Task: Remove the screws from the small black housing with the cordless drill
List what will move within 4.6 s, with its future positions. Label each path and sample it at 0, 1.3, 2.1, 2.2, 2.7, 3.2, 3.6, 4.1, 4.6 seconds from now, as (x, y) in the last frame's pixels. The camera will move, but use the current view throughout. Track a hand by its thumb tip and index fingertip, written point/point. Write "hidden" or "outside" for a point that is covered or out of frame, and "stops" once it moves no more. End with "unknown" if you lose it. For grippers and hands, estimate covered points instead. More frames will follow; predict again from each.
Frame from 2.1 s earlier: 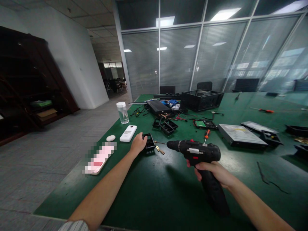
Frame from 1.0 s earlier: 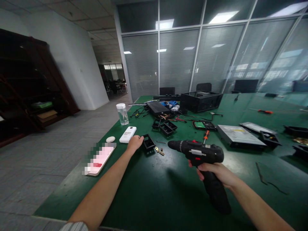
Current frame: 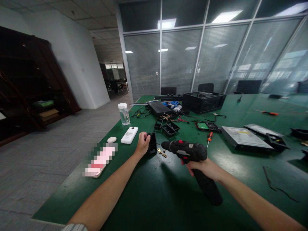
black and red cordless drill: (193, 156) (185, 152) stops
left hand: (149, 136)/(147, 138) (141, 132)/(147, 136) (144, 134)/(149, 135) stops
right hand: (187, 166)/(183, 166) (180, 162)/(183, 166) stops

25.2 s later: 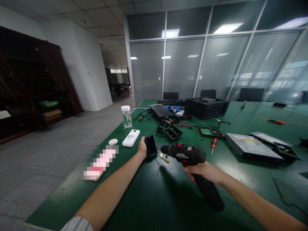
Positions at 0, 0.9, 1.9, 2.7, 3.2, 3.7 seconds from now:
right hand: (184, 170)/(184, 171) (185, 170)/(184, 171) (184, 169)/(186, 174) (185, 169)/(180, 168) (185, 168)/(179, 162) (184, 172)/(184, 171)

